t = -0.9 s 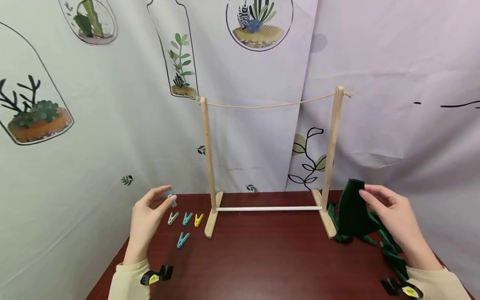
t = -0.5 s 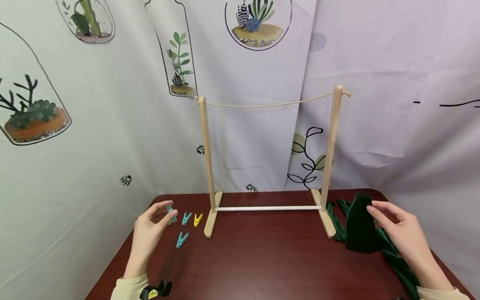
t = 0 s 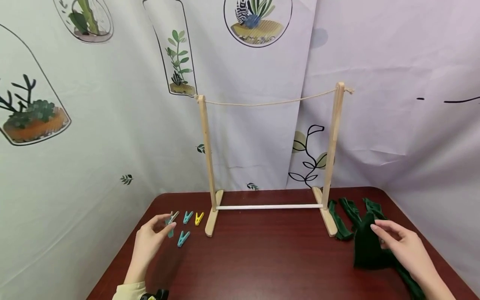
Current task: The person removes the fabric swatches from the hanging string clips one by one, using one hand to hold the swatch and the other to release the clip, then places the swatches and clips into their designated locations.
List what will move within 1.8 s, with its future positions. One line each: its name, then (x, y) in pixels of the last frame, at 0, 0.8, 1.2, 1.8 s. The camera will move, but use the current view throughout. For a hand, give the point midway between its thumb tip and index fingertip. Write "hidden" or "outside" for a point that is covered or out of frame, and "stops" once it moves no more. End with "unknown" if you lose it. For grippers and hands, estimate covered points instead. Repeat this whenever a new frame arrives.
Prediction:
blue plastic clip: (170, 228) (167, 247) (167, 242) (165, 239)
dark green fabric swatch: (376, 252) (372, 264) (375, 268) (374, 269)
left hand: (168, 221) (167, 241) (166, 238) (164, 235)
right hand: (374, 227) (361, 237) (358, 242) (355, 247)

